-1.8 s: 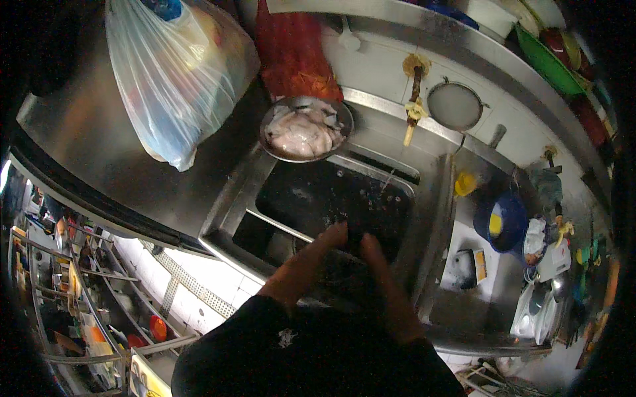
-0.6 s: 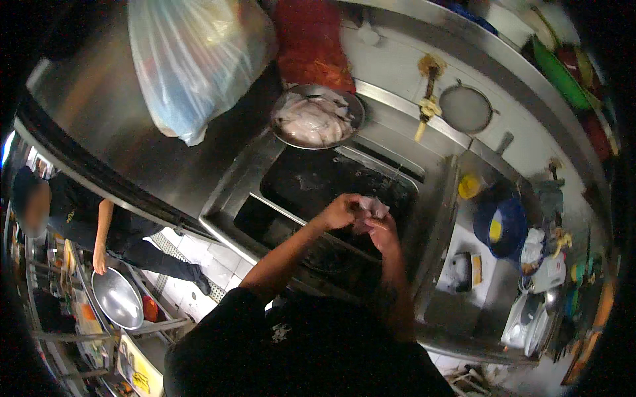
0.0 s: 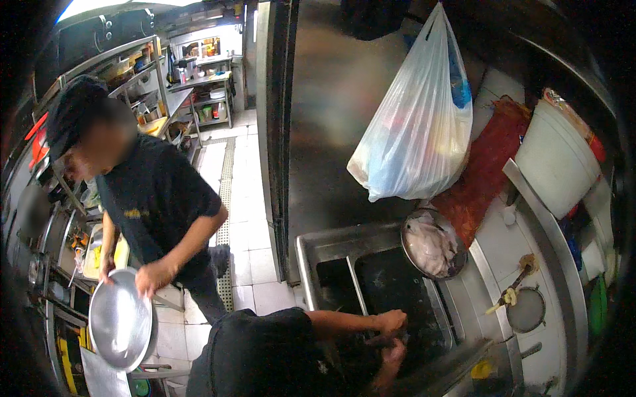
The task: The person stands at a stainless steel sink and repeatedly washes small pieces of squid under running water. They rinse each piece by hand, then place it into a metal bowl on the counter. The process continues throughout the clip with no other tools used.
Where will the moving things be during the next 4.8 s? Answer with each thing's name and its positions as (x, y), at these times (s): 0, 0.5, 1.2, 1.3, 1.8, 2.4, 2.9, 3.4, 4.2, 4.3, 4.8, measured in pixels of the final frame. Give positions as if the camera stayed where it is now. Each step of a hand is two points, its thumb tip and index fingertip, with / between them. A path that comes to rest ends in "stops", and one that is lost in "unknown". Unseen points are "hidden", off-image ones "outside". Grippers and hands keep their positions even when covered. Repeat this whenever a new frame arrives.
small pale squid piece: (386, 339) (386, 329) (397, 331) (398, 336) (385, 291) (391, 342) (400, 316) (406, 322) (412, 324) (413, 327) (407, 326)
left hand: (396, 332)/(398, 328) (383, 321)/(385, 317) (394, 324)/(394, 325) (393, 321)/(395, 322) (387, 296)/(387, 294) (379, 342)/(380, 340) (406, 313)/(403, 315) (411, 317)/(413, 319) (408, 325)/(415, 320) (408, 325)/(415, 322) (407, 322)/(410, 323)
right hand: (397, 337)/(398, 328) (390, 327)/(388, 320) (389, 335)/(392, 328) (387, 336)/(391, 332) (357, 358)/(363, 359) (400, 349)/(403, 348) (396, 328)/(403, 329) (412, 323)/(414, 322) stops

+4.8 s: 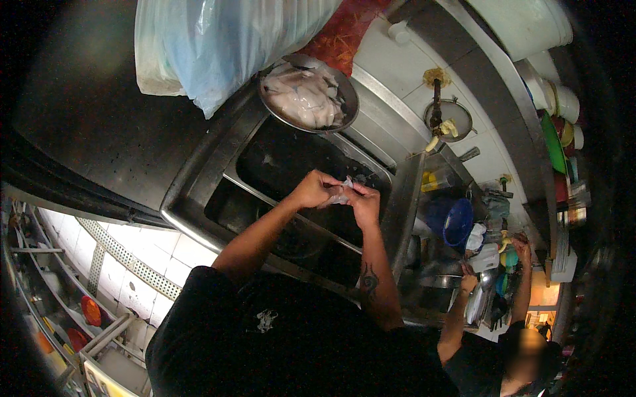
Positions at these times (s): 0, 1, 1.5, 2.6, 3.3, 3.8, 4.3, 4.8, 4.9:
small pale squid piece: (340, 193) (332, 175) (304, 154) hidden hidden hidden hidden hidden hidden
left hand: (339, 191)/(341, 187) (316, 169)/(313, 166) (304, 150)/(302, 147) (312, 207)/(310, 200) (339, 192)/(340, 189) (335, 192)/(335, 188) (337, 202)/(333, 200) (331, 200)/(329, 198) (328, 197)/(327, 195)
right hand: (345, 187)/(345, 185) (352, 187)/(354, 183) (373, 222)/(371, 218) (331, 215)/(333, 212) (346, 195)/(345, 190) (336, 199)/(336, 193) (329, 206)/(334, 201) stops

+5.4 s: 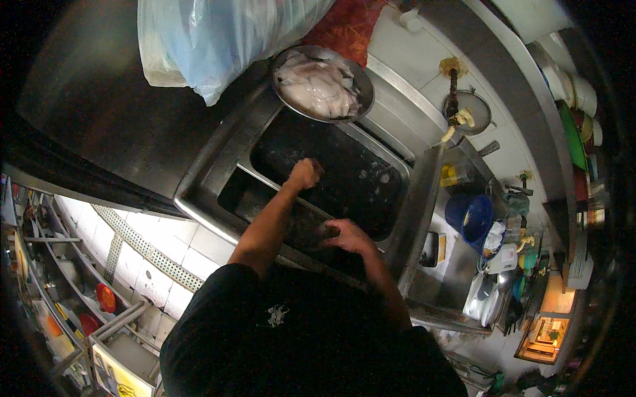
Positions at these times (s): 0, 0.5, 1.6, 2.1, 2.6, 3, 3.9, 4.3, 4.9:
small pale squid piece: (317, 169) (352, 194) (361, 170) (358, 174) (351, 185) (343, 166) hidden hidden hidden
left hand: (321, 173)/(321, 170) (348, 188)/(334, 187) (354, 175)/(358, 161) (354, 178)/(358, 168) (350, 185)/(351, 188) (332, 158)/(330, 160) (331, 192)/(327, 184) (349, 191)/(349, 186) (357, 188)/(357, 184)
right hand: (326, 234)/(329, 224) (355, 192)/(354, 191) (364, 168)/(363, 168) (360, 173)/(359, 173) (357, 185)/(355, 182) (373, 188)/(374, 185) (352, 215)/(358, 207) (357, 192)/(358, 183) (359, 187)/(365, 170)

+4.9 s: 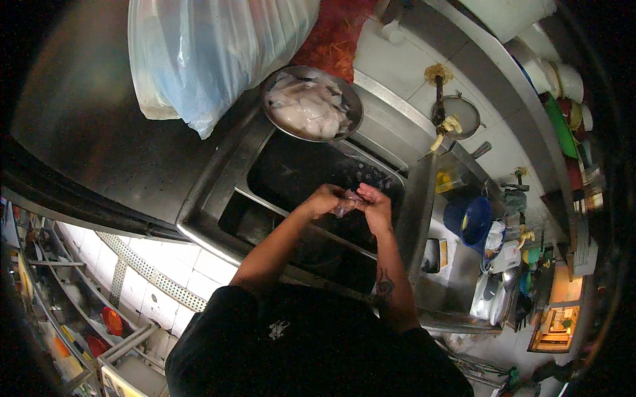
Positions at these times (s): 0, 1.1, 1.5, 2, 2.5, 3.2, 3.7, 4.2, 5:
small pale squid piece: (348, 202) (326, 214) (331, 208) (353, 213) (367, 199) (355, 219) (349, 209) (315, 195) (352, 203)
left hand: (353, 204)/(353, 200) (326, 214)/(321, 210) (335, 211)/(332, 205) (347, 218)/(355, 210) (362, 206)/(361, 201) (356, 208)/(350, 201) (340, 213)/(332, 202) (320, 196)/(314, 195) (351, 205)/(358, 197)
right hand: (355, 202)/(360, 186) (341, 222)/(338, 218) (342, 239)/(339, 232) (362, 212)/(359, 210) (367, 200)/(370, 205) (350, 212)/(350, 214) (351, 218)/(351, 216) (350, 224)/(356, 220) (358, 202)/(357, 200)

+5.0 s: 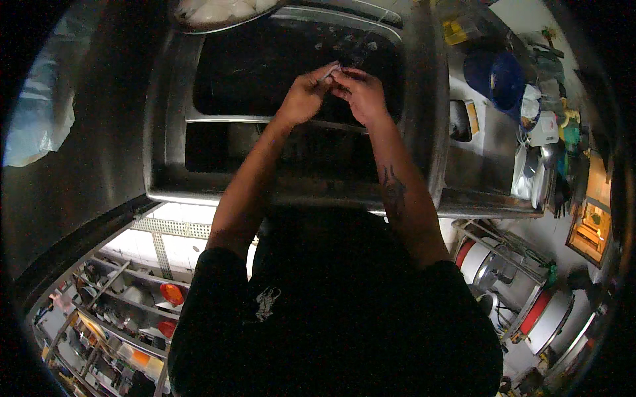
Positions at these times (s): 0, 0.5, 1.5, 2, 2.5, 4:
small pale squid piece: (332, 74) (340, 70) (265, 11) hidden hidden hidden
small pale squid piece: hidden hidden hidden hidden (332, 86) (309, 86)
left hand: (330, 78)/(338, 65) (337, 79)/(346, 73) (255, 6)/(261, 2) (323, 79)/(317, 76) (326, 87)/(331, 79) (310, 81)/(309, 82)
right hand: (339, 72)/(338, 69) (344, 69)/(343, 68) (334, 147)/(330, 139) (354, 107)/(357, 102) (336, 89)/(333, 85) (316, 99)/(325, 104)

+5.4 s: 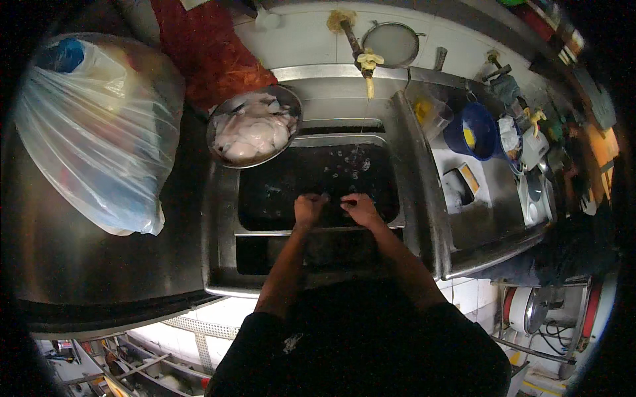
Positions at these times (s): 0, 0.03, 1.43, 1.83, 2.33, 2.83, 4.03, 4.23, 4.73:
small pale squid piece: (324, 199) (325, 198) (336, 200) (336, 202) (338, 208) (334, 193) (336, 194) (332, 192) hidden
left hand: (324, 199)/(320, 199) (325, 198)/(322, 197) (338, 202)/(338, 196) (340, 204)/(339, 198) (340, 207)/(341, 204) (324, 191)/(324, 192) (331, 193)/(330, 192) (323, 189)/(326, 190) (318, 202)/(314, 198)
right hand: (345, 201)/(346, 198) (343, 200)/(344, 196) (339, 196)/(340, 193) (340, 198)/(341, 196) (342, 201)/(343, 201) (352, 204)/(353, 200) (345, 192)/(345, 187) (356, 191)/(355, 188) (349, 251)/(351, 248)

